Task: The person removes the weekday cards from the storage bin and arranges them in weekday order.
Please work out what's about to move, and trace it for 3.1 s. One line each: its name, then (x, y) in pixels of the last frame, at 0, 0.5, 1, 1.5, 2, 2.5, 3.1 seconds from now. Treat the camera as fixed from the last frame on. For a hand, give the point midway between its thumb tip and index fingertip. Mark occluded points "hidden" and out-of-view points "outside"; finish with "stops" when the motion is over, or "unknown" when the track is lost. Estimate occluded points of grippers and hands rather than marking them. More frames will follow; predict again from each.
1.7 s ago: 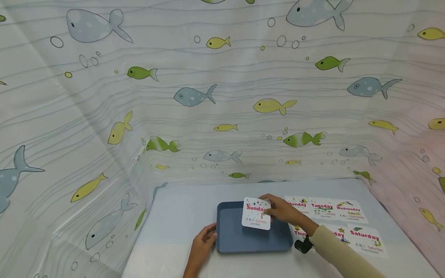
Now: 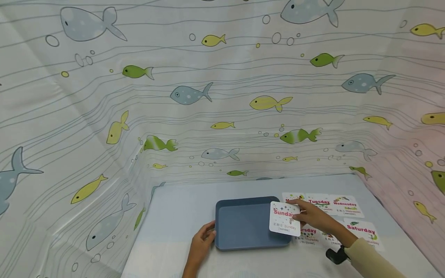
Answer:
white Sunday card: (285, 219) (305, 233) (314, 254) (315, 263) (313, 265) stops
right hand: (286, 210) (306, 224) (315, 244) (314, 256) (311, 257) (311, 259) (312, 262)

